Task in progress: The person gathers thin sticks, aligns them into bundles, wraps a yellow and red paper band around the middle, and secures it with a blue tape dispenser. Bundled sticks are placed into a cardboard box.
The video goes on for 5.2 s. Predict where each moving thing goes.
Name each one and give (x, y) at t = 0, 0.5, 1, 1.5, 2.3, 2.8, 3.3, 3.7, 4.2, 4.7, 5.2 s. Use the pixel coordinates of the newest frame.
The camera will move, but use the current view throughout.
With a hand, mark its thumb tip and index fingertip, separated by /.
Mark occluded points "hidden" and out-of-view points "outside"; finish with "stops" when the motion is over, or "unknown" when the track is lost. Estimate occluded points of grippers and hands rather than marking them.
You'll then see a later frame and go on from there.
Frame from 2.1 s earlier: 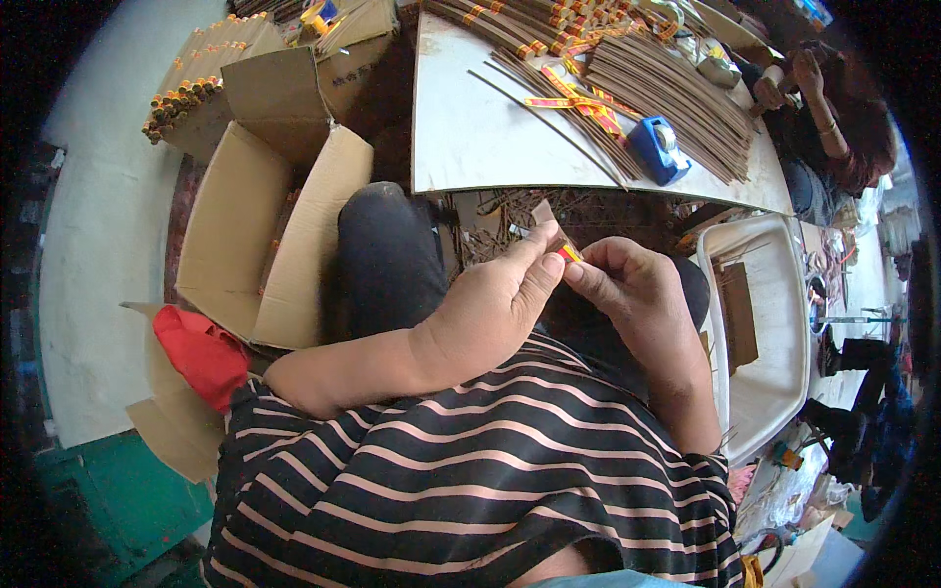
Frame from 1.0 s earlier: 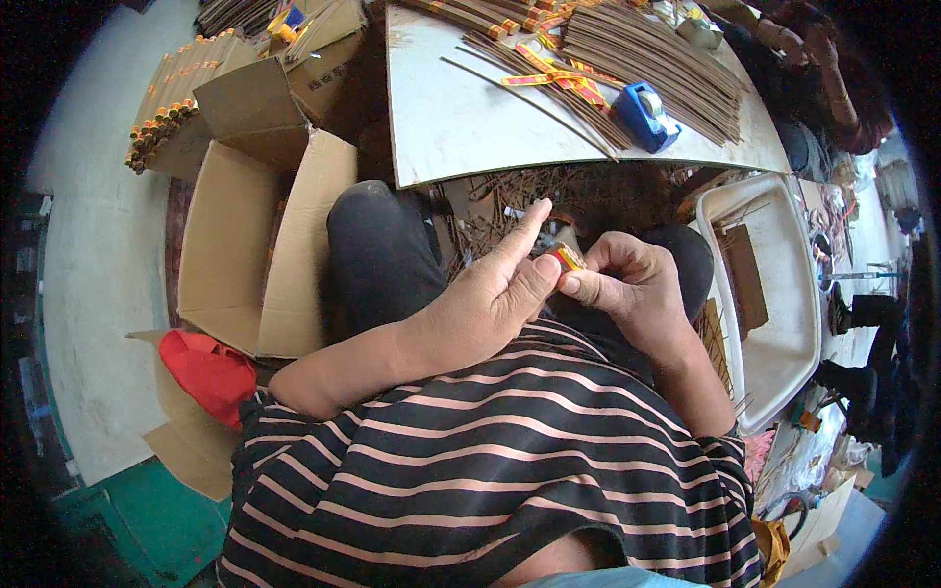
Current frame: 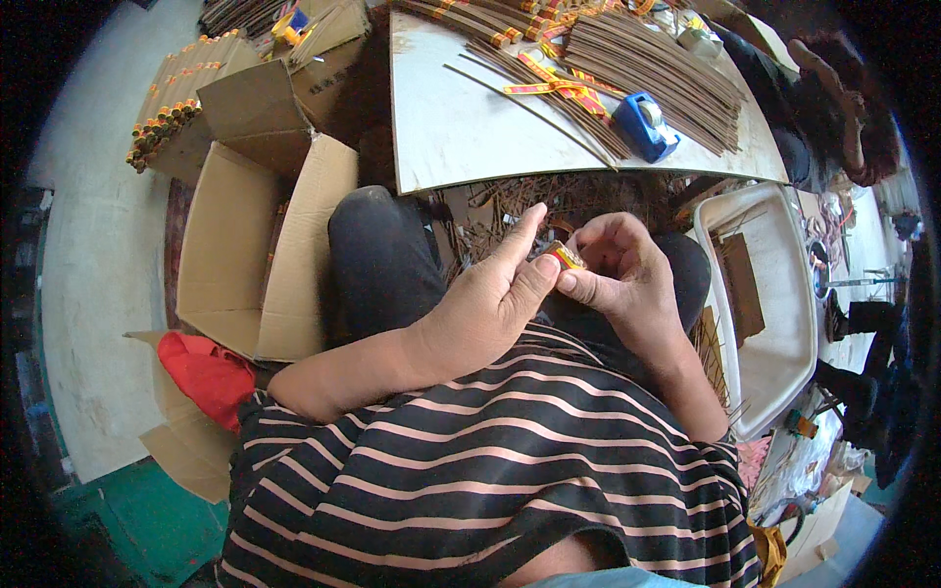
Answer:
bundle of thin brown sticks: (550, 265) (557, 268) (551, 264) (561, 269) (577, 316) (578, 314) (567, 311) (560, 334) (558, 326) (544, 269) (547, 277)
yellow and red paper band: (566, 257) (573, 260) (568, 255) (582, 266) (604, 313) (596, 295) (608, 325) (604, 340) (600, 323) (569, 251) (568, 261)
left hand: (551, 264)/(536, 219) (560, 273)/(539, 217) (556, 268)/(526, 207) (570, 282)/(537, 202) (598, 326)/(572, 236) (600, 320)/(570, 241) (582, 316)/(568, 246) (582, 290)/(580, 260) (583, 286)/(587, 269) (564, 265)/(558, 236) (559, 253)/(574, 267)
right hand: (558, 275)/(580, 256) (571, 284)/(582, 289) (565, 271)/(596, 261) (581, 286)/(575, 290) (599, 345)/(582, 311) (601, 326)/(590, 314) (608, 332)/(588, 303) (610, 339)/(594, 320) (612, 342)/(600, 314) (567, 274)/(573, 271) (569, 283)/(579, 279)

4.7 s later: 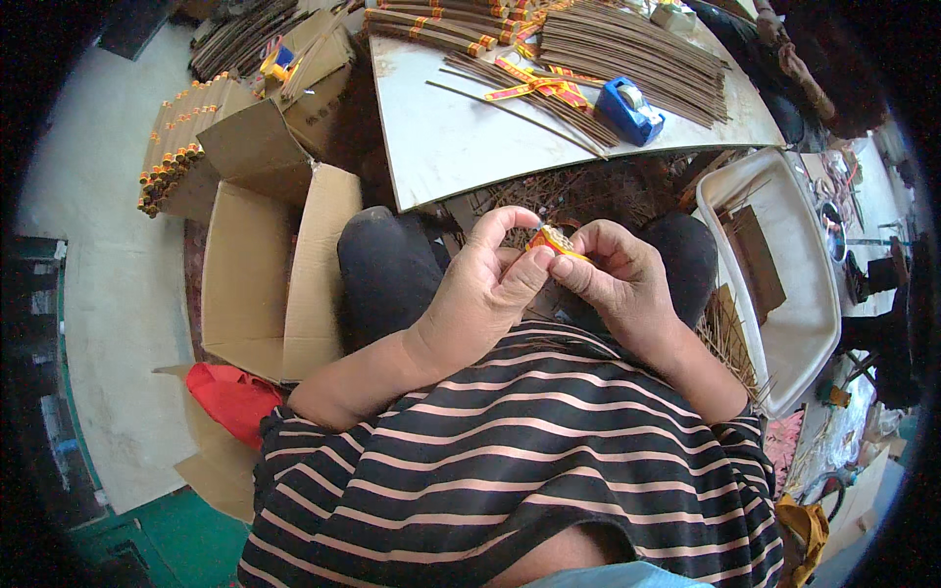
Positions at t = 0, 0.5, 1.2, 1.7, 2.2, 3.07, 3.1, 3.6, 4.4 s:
bundle of thin brown sticks: (532, 265) (535, 272) (513, 307) (512, 306) (520, 284) (556, 149) (559, 148) (573, 141) (570, 141)
yellow and red paper band: (554, 244) (554, 253) (577, 249) (581, 224) (578, 205) (612, 60) (615, 60) (619, 65) (620, 66)
left hand: (549, 258)/(544, 231) (540, 247)/(563, 259) (556, 205)/(590, 264) (563, 215)/(578, 249) (552, 186)/(579, 222) (611, 56)/(611, 72) (616, 58)/(616, 73) (621, 59)/(622, 77) (624, 60)/(623, 77)
right hand: (554, 266)/(563, 264) (558, 275)/(570, 271) (572, 290)/(568, 230) (556, 257)/(594, 229) (573, 235)/(593, 213) (669, 131)/(674, 125) (667, 124)/(671, 120) (641, 122)/(646, 130) (655, 140)/(657, 147)

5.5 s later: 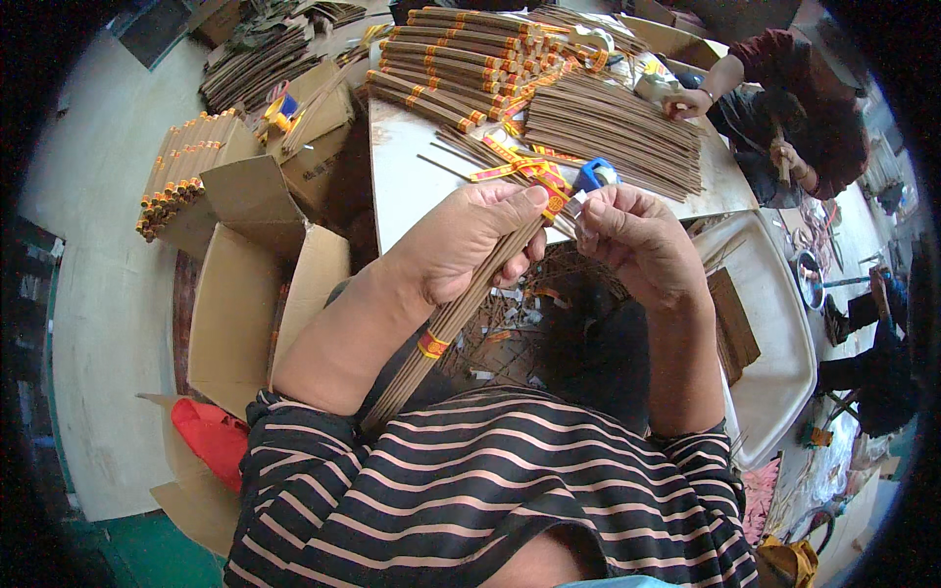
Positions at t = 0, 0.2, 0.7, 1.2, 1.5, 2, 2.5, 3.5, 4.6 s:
bundle of thin brown sticks: (463, 306) (451, 315) (451, 328) (460, 334) (463, 338) (493, 325) (497, 319) (502, 319) (387, 162)
yellow and red paper band: (550, 201) (536, 208) (530, 216) (531, 223) (532, 230) (553, 247) (551, 247) (556, 238) (357, 85)
small piece of clear tape: (581, 200) (570, 210) (544, 221) (541, 229) hidden hidden hidden hidden hidden
left hand: (535, 187)/(544, 218) (519, 195)/(533, 229) (523, 214)/(538, 237) (531, 228)/(541, 253) (525, 229)/(545, 253) (527, 232)/(562, 205) (527, 222)/(563, 197) (537, 226)/(556, 200) (406, 89)/(391, 98)
right hand: (596, 200)/(591, 210) (583, 212)/(576, 222) (549, 230)/(551, 231) (543, 237)/(557, 242) (541, 244)/(556, 246) (553, 263)/(540, 236) (567, 253)/(536, 236) (568, 241)/(535, 220) (566, 223)/(549, 226)

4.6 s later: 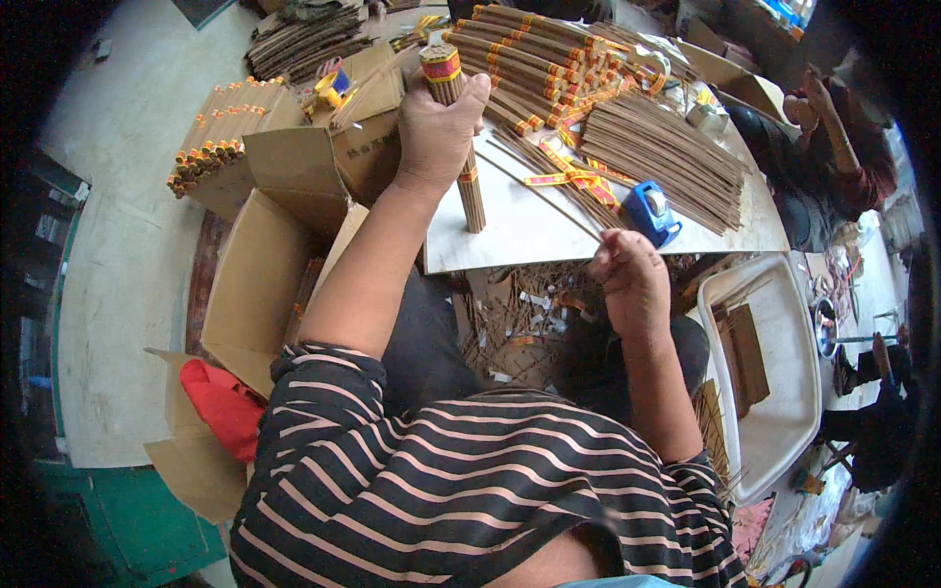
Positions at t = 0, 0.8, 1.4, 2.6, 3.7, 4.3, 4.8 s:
bundle of thin brown sticks: (460, 151) (619, 127) (506, 137) (525, 219) (518, 122) (478, 361) (456, 400)
yellow and red paper band: (441, 69) (525, 244) hidden (551, 354) hidden hidden hidden
left hand: (490, 82)/(473, 89) (487, 215)/(494, 206) (536, 79)/(522, 98) (575, 153)/(545, 138) (555, 93)/(529, 90) (571, 326)/(575, 317) (524, 337)/(530, 359)
right hand: (622, 240)/(604, 241) (544, 149)/(551, 165) (489, 183)/(501, 178) (489, 241)/(502, 214) (474, 209)/(476, 126) (577, 271)/(582, 272) (537, 351)/(524, 315)

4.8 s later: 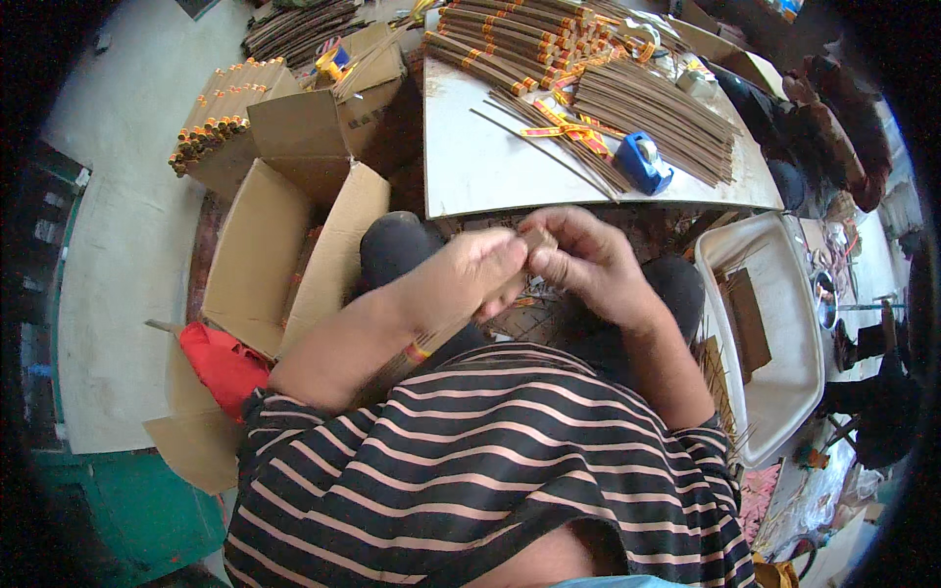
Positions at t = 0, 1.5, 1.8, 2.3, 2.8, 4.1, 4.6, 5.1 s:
bundle of thin brown sticks: (459, 315) (482, 257) (484, 264) (483, 259) (485, 254) stops
yellow and red paper band: hidden (555, 112) (567, 130) (566, 143) (558, 158) (569, 120) (568, 108) (575, 119)
left hand: (524, 243)/(531, 276) (483, 240)/(498, 273) (485, 246)/(498, 281) (484, 244)/(492, 276) (483, 236)/(496, 272) stops
right hand: (537, 256)/(523, 228) (543, 86)/(542, 102) (551, 93)/(555, 110) (548, 110)/(541, 123) (575, 149)/(578, 142) (576, 141)/(582, 135) (581, 129)/(587, 134) (584, 130)/(597, 147)

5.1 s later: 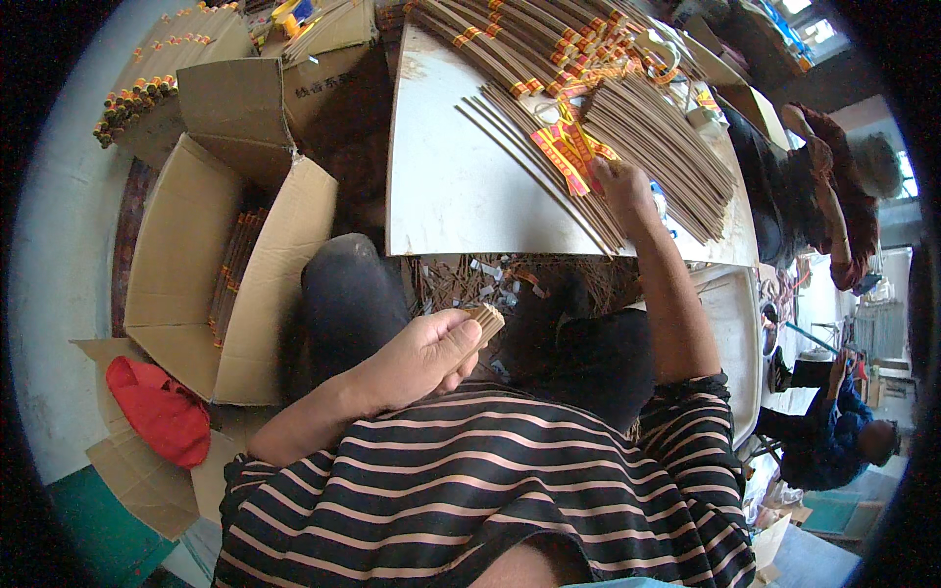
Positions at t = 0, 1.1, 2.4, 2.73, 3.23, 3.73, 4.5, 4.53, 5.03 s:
bundle of thin brown sticks: (473, 332) (438, 390) (494, 384) (499, 390) (504, 388) (513, 375) (545, 390) (546, 392) (548, 409)
yellow and red paper band: (584, 144) (500, 361) (526, 366) (527, 363) (527, 361) (528, 353) (560, 377) (561, 379) (566, 395)
left hand: (479, 321)/(483, 352) (467, 338)/(480, 364) (518, 378)/(526, 366) (517, 378)/(532, 378) (520, 375)/(531, 386) (533, 377)/(536, 372) (552, 400)/(558, 347) (554, 402)/(558, 345) (566, 410)/(537, 328)
right hand: (592, 162)/(600, 182) (524, 384)/(521, 382) (536, 383)/(537, 392) (533, 384)/(536, 391) (535, 389)/(541, 393) (543, 371)/(560, 356) (564, 404)/(544, 393) (564, 407)/(544, 395) (571, 424)/(549, 398)

